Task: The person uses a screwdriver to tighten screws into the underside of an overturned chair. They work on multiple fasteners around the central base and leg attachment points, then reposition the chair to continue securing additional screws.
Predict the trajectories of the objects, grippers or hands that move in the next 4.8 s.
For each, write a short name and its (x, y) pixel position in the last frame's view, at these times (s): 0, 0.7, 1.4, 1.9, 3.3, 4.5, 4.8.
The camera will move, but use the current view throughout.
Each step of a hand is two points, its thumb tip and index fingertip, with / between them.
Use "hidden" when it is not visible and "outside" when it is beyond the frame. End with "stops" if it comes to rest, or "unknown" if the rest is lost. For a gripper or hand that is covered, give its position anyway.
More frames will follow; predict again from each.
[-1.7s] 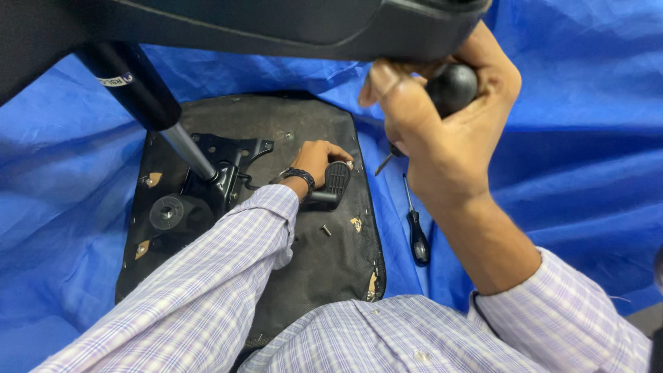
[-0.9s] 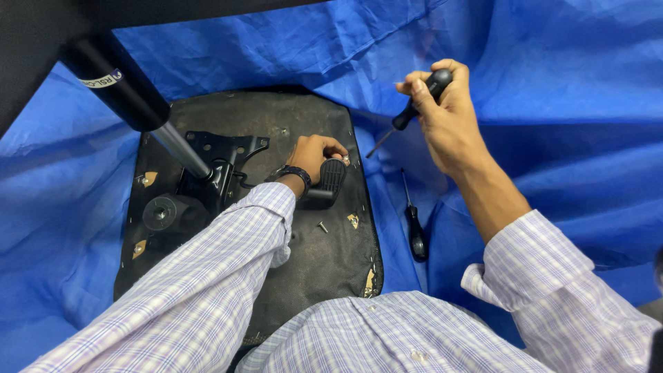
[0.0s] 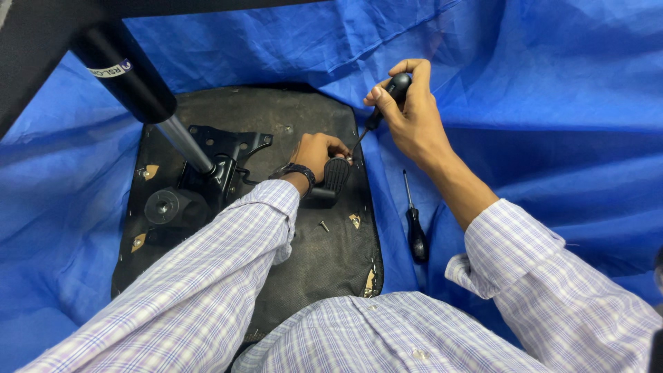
black-handled screwdriver: (380, 111) (367, 108) (366, 107) (370, 110) (357, 115) (382, 104) (404, 120)
left hand: (350, 161)/(347, 154) (348, 159)/(347, 153) (347, 159)/(346, 153) (346, 159)/(347, 153) (353, 159)/(352, 146) (340, 150)/(349, 139) (347, 155)/(348, 150)
right hand: (377, 88)/(394, 76) (357, 94)/(370, 73) (358, 90)/(372, 73) (363, 92)/(376, 77) (344, 108)/(353, 79) (372, 75)/(387, 70) (405, 91)/(415, 96)

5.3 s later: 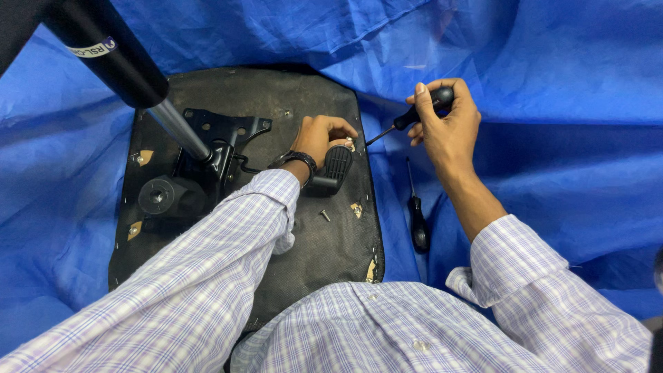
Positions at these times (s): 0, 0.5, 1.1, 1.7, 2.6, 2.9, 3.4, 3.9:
black-handled screwdriver: (411, 116) (410, 112) (409, 112) (408, 114) (398, 110) (393, 108) (376, 104) (370, 102)
left hand: (350, 142)/(353, 135) (347, 146)/(353, 139) (352, 145)/(354, 136) (351, 146)/(354, 135) (350, 145)/(347, 112) (351, 147)/(346, 113) (350, 146)/(346, 113) (349, 145)/(350, 129)
right hand: (420, 84)/(426, 92) (418, 80)/(426, 88) (415, 81)/(422, 88) (417, 84)/(424, 91) (396, 79)/(408, 85) (388, 78)/(402, 85) (364, 93)/(376, 79) (362, 90)/(376, 66)

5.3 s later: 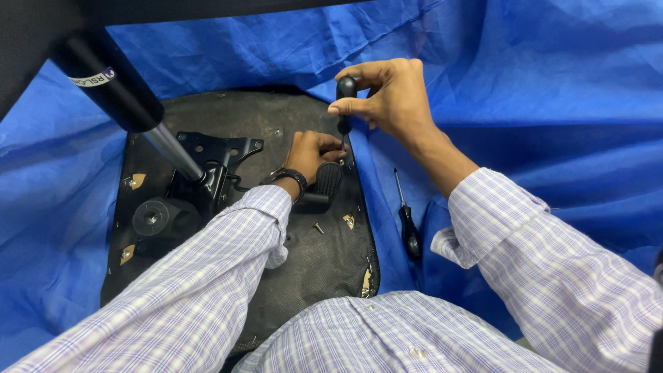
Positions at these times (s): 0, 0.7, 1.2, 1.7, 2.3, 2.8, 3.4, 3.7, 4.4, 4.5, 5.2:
right hand: (333, 105)/(339, 80) (338, 107)/(332, 79) (332, 105)/(346, 80) (328, 100)/(347, 77) (338, 107)/(338, 80) (339, 107)/(319, 83) (333, 107)/(349, 69) (340, 102)/(317, 78) (335, 114)/(317, 85) (335, 111)/(332, 81) (339, 119)/(333, 87)

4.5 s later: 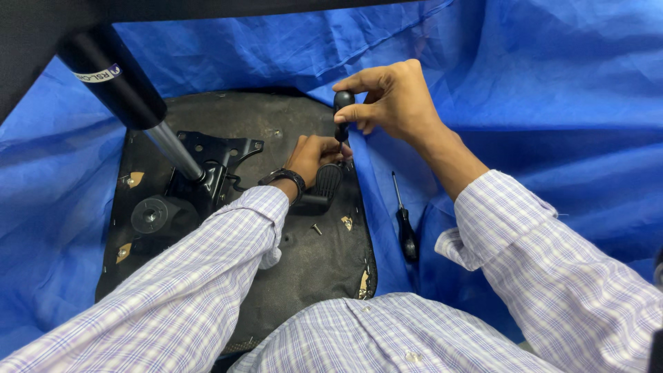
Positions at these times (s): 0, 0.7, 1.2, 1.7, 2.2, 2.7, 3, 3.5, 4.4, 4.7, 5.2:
left hand: (338, 152)/(348, 151) (343, 152)/(348, 146) (343, 152)/(346, 151) (342, 154)/(348, 153) (342, 156)/(348, 147) (347, 142)/(342, 139) (345, 142)/(347, 138) (346, 141)/(347, 136) (356, 140)/(346, 133) (358, 147)/(343, 136) (351, 143)/(351, 133)
right hand: (337, 112)/(334, 83) (341, 121)/(335, 89) (333, 120)/(315, 95) (340, 96)/(351, 81) (335, 108)/(353, 87) (326, 113)/(338, 86) (340, 110)/(330, 90) (348, 111)/(332, 90) (345, 125)/(330, 98) (333, 112)/(354, 95) (346, 122)/(346, 98)

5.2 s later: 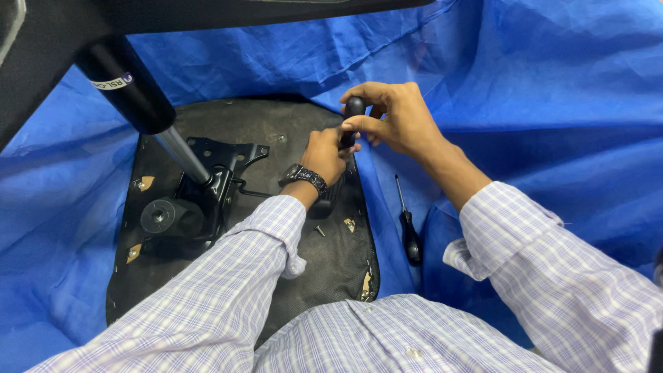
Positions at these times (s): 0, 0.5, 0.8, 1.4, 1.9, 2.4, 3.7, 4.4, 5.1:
left hand: (354, 147)/(353, 137) (355, 144)/(347, 138) (354, 145)/(350, 143) (344, 145)/(351, 143) (347, 145)/(348, 150) (344, 131)/(350, 141) (338, 135)/(343, 141) (343, 141)/(345, 144) (346, 141)/(348, 133)
right hand: (345, 126)/(345, 103) (336, 126)/(324, 101) (336, 120)/(355, 107) (339, 116)/(347, 92) (345, 117)/(330, 98) (324, 117)/(324, 93) (350, 117)/(334, 103) (339, 124)/(342, 96) (340, 118)/(333, 93)

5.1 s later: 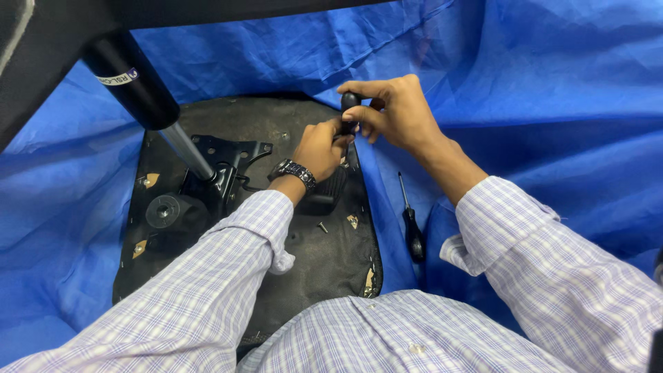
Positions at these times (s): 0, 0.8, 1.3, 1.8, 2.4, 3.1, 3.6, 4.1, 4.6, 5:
left hand: (349, 138)/(350, 130) (360, 130)/(344, 120) (355, 135)/(347, 127) (351, 131)/(350, 127) (352, 132)/(353, 122) (359, 132)/(358, 123) (361, 133)/(348, 126) (344, 144)/(353, 134) (354, 141)/(348, 132) (359, 134)/(349, 128)
right hand: (343, 113)/(336, 89) (328, 104)/(355, 89) (343, 111)/(349, 88) (346, 107)/(333, 82) (343, 111)/(329, 86) (346, 109)/(342, 83) (333, 107)/(366, 103) (334, 117)/(343, 96) (330, 115)/(340, 83) (336, 109)/(366, 103)

